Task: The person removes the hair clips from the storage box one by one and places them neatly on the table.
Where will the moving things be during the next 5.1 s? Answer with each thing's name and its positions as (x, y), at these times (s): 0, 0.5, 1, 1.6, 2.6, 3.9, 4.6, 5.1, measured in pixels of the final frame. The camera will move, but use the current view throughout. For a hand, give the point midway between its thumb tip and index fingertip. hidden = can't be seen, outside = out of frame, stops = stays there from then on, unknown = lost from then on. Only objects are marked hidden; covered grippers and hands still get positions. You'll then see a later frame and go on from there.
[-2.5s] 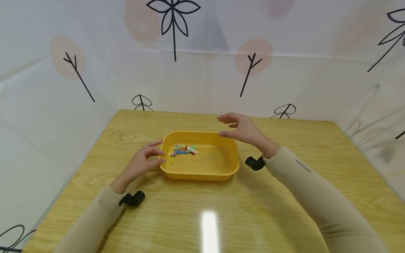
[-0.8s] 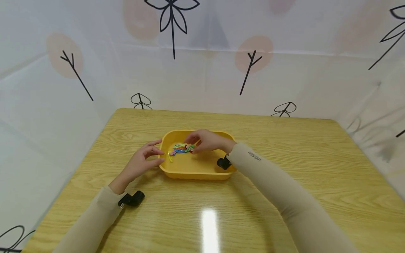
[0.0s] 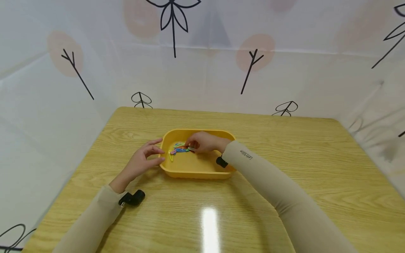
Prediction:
white hair clip: (191, 148) (190, 148) (190, 148) (188, 143) (189, 125) (223, 122) (235, 127) (241, 132)
right hand: (195, 150) (194, 150) (194, 150) (193, 144) (194, 126) (227, 122) (240, 127) (246, 132)

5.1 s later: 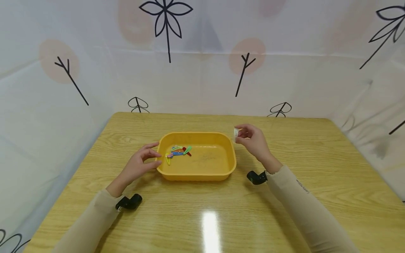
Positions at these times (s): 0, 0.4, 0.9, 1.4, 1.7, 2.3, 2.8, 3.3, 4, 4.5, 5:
white hair clip: (236, 134) (241, 138) (244, 143) (245, 146) stops
right hand: (241, 133) (245, 137) (250, 142) (251, 145) (254, 146) (254, 147) (253, 147) (252, 141) (242, 132) (229, 128) (214, 130)

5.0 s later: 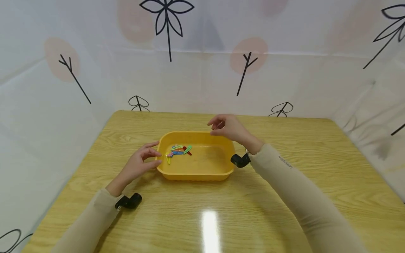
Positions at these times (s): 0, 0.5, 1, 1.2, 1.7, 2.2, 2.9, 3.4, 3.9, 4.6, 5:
green hair clip: (188, 149) (188, 149) (188, 149) (188, 149) (185, 150) (185, 151) (183, 148) (184, 150) (184, 148) (183, 139) (188, 138)
right hand: (215, 130) (202, 137) (194, 147) (195, 149) (193, 154) (192, 154) (192, 155) (191, 150) (190, 147) (188, 139) (193, 138)

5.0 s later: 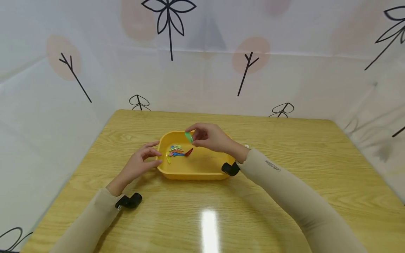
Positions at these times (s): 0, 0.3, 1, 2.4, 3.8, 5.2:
green hair clip: (189, 138) (197, 137) (220, 133) (254, 138) (255, 149) (255, 149)
right hand: (194, 138) (203, 138) (225, 134) (260, 138) (261, 148) (262, 141)

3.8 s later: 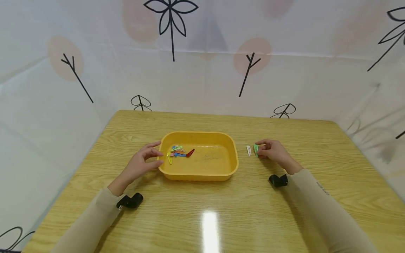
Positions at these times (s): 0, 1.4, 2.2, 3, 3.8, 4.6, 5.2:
right hand: (263, 149) (264, 142) (252, 131) (233, 126) (213, 130) (201, 147) (198, 154)

